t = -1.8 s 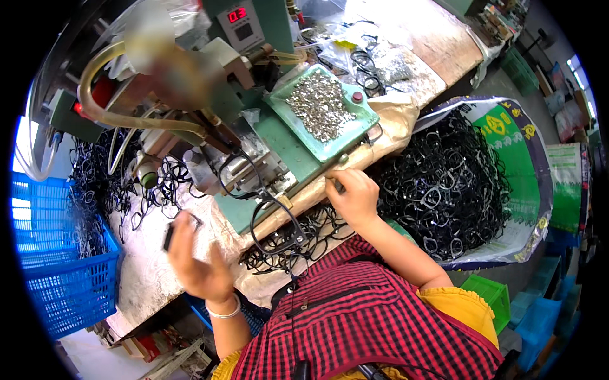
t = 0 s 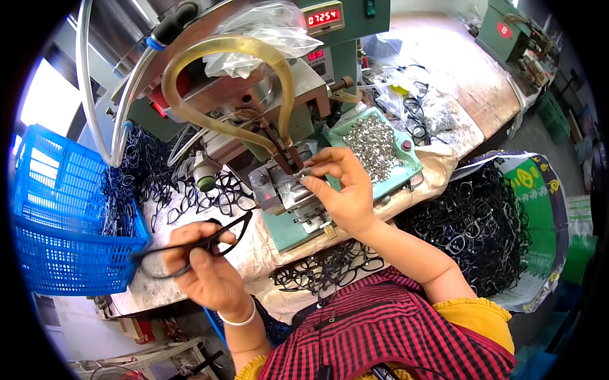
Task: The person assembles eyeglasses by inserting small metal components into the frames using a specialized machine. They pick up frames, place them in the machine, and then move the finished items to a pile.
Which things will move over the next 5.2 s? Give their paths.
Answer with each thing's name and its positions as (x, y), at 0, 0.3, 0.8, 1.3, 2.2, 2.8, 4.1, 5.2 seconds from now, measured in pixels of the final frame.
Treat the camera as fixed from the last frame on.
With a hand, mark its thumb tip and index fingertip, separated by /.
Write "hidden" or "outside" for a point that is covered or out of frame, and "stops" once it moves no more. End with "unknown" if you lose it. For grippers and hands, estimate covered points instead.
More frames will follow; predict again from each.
black eyeglass frame: (195, 246) (185, 203) (319, 230) (312, 228) (322, 226) (322, 226) hidden hidden
black eyeglass frame: hidden hidden hidden hidden (205, 180) (200, 226) (307, 223) (309, 229)
left hand: (193, 253)/(194, 234) (191, 206)/(190, 191) (324, 234)/(331, 223) (315, 238)/(317, 225) (217, 185)/(209, 188) (190, 230)/(191, 226) (310, 209)/(329, 220) (211, 240)/(218, 223)
right hand: (307, 181)/(316, 157) (303, 178)/(311, 151) (389, 152)/(391, 145) (363, 149)/(365, 141) (373, 150)/(373, 144) (313, 170)/(316, 145) (410, 195)/(410, 193) (400, 195)/(403, 193)

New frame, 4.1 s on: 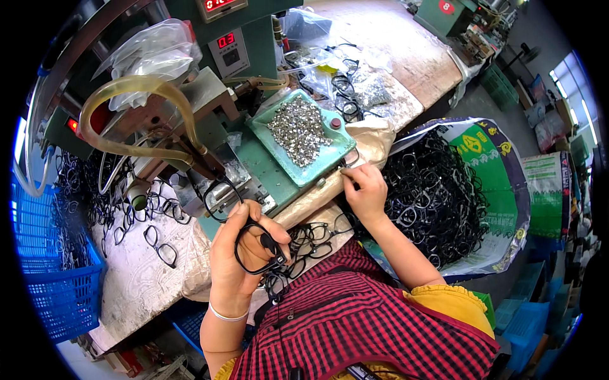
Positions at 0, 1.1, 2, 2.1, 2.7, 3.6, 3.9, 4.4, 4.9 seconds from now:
black eyeglass frame: (160, 246) (166, 249) (124, 258) (114, 272) (237, 218) (246, 222) stops
black eyeglass frame: hidden (170, 208) (170, 208) (170, 208) (170, 208) (170, 208) (171, 209) (150, 231) (169, 239)
left hand: (235, 203)/(256, 212) (158, 252)/(160, 232) (118, 273)/(119, 258) (111, 283)/(106, 261) (242, 234)/(243, 223) (162, 264)/(147, 251) (162, 221)/(163, 204) (127, 236)/(124, 227) (138, 207)/(137, 202)
right hand: (347, 174)/(347, 172) (337, 175)/(340, 172) (232, 162)/(230, 153) (224, 167)/(224, 152) (283, 133)/(282, 101) (346, 168)/(348, 168) (329, 117)/(326, 108) (298, 155)/(292, 146) (223, 169)/(229, 134)

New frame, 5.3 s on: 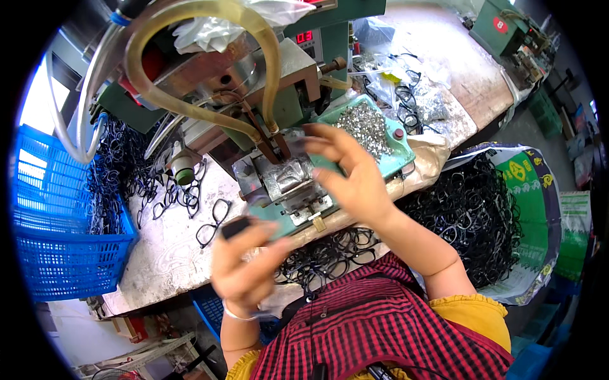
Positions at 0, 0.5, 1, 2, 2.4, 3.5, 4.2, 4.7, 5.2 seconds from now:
black eyeglass frame: (213, 223) (213, 223) (213, 223) (200, 231) (198, 229) (306, 217) stops
black eyeglass frame: (259, 255) (299, 216) (296, 221) (296, 221) hidden hidden hidden hidden hidden
left hand: (270, 241)/(278, 233) (313, 219)/(322, 211) (217, 237)/(205, 222) (196, 232)/(196, 226) (186, 226)/(201, 226) (304, 198)/(317, 212) (303, 198)/(315, 210) (293, 200)/(318, 215) (197, 211)/(187, 208)
right hand: (319, 170)/(315, 128) (406, 173)/(409, 169) (394, 184)/(397, 181) (419, 176)/(418, 169) (306, 160)/(305, 144) (371, 133)/(371, 127) (410, 141)/(409, 137) (406, 183)/(407, 180) (402, 188)/(403, 184)

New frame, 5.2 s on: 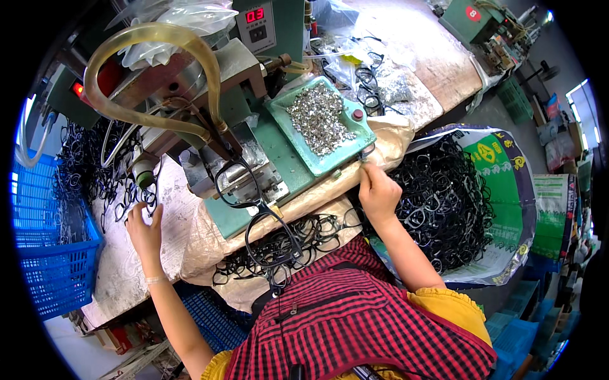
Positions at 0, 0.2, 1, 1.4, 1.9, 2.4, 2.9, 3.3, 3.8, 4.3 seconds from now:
black eyeglass frame: hidden (151, 194) (147, 236) (141, 188) (257, 204) (247, 211) (236, 217) (236, 217) (236, 217) hidden
black eyeglass frame: hidden hidden hidden hidden (151, 199) (151, 199) (151, 199) (164, 214) (156, 209) (155, 227)
left hand: (157, 208)/(146, 206) (160, 204)/(154, 202) (118, 245)/(126, 244) (94, 184)/(122, 195) (310, 237)/(269, 245) (304, 240)/(269, 239) (136, 189)/(126, 187) (161, 209)/(156, 206) (142, 201)/(146, 201) (121, 223)/(122, 212)
right hand: (364, 172)/(365, 168) (347, 185)/(348, 182) (256, 144)/(262, 97) (236, 152)/(244, 97) (346, 103)/(350, 78) (365, 174)/(363, 165) (359, 171)/(360, 167) (362, 166)/(362, 163) (354, 166)/(358, 164) (298, 162)/(299, 155)

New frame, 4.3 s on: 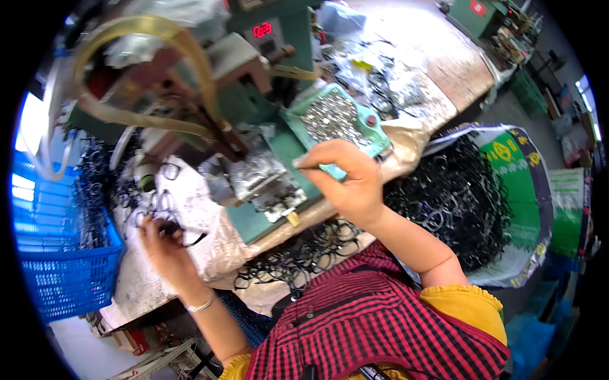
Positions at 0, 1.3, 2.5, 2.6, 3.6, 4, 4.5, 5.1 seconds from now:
black eyeglass frame: (178, 234) (277, 213) hidden hidden hidden hidden hidden hidden
black eyeglass frame: hidden (161, 217) hidden hidden (261, 221) (278, 212) stops
black eyeglass frame: hidden hidden hidden hidden (147, 230) (147, 230) (147, 230) (170, 239)
left hand: (144, 230)/(145, 220) (281, 224)/(283, 213) (186, 174)/(182, 171) (180, 180)/(177, 178) (255, 227)/(259, 225) (278, 221)/(282, 213) (140, 241)/(138, 238) (170, 235)/(170, 232)
right hand: (312, 170)/(313, 163) (331, 134)/(335, 128) (298, 128)/(299, 122) (294, 128)/(296, 122) (300, 146)/(294, 129) (304, 120)/(305, 116) (334, 116)/(335, 111) (384, 153)/(384, 145)

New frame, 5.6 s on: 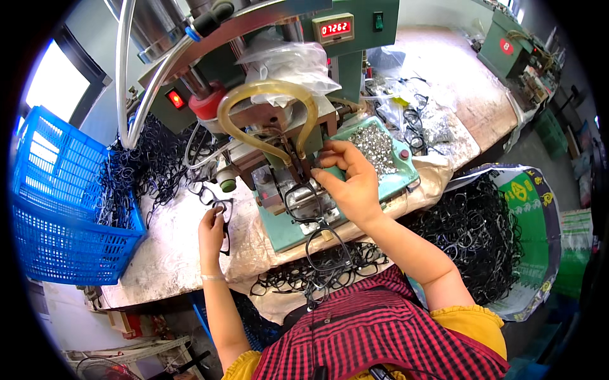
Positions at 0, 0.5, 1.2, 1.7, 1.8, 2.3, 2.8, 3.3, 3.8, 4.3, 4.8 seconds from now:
black eyeglass frame: (224, 228) (249, 227) (212, 181) (319, 222) (318, 222) (323, 224) (323, 224) (323, 224) hidden hidden hidden
black eyeglass frame: hidden (216, 201) (216, 201) (216, 201) (216, 201) (216, 201) (223, 224) stops
black eyeglass frame: hidden hidden hidden hidden hidden hidden (190, 193) (200, 191) (195, 246) (317, 223) (321, 230)
left hand: (221, 216)/(223, 210) (249, 237)/(249, 227) (206, 195)/(207, 177) (319, 234)/(325, 227) (318, 235)/(325, 226) (164, 233)/(158, 224) (226, 228)/(222, 214) (204, 196)/(203, 202) (177, 275)/(170, 252) (322, 234)/(328, 222) (210, 260)/(201, 248)
right hand: (315, 174)/(320, 148) (298, 182)/(306, 144) (299, 180)/(312, 145) (373, 163)/(375, 157) (362, 166)/(364, 160) (381, 141)/(379, 136) (401, 163)/(400, 157) (321, 169)/(321, 153) (308, 181)/(315, 143) (365, 156)/(368, 150) (400, 155)/(399, 152)

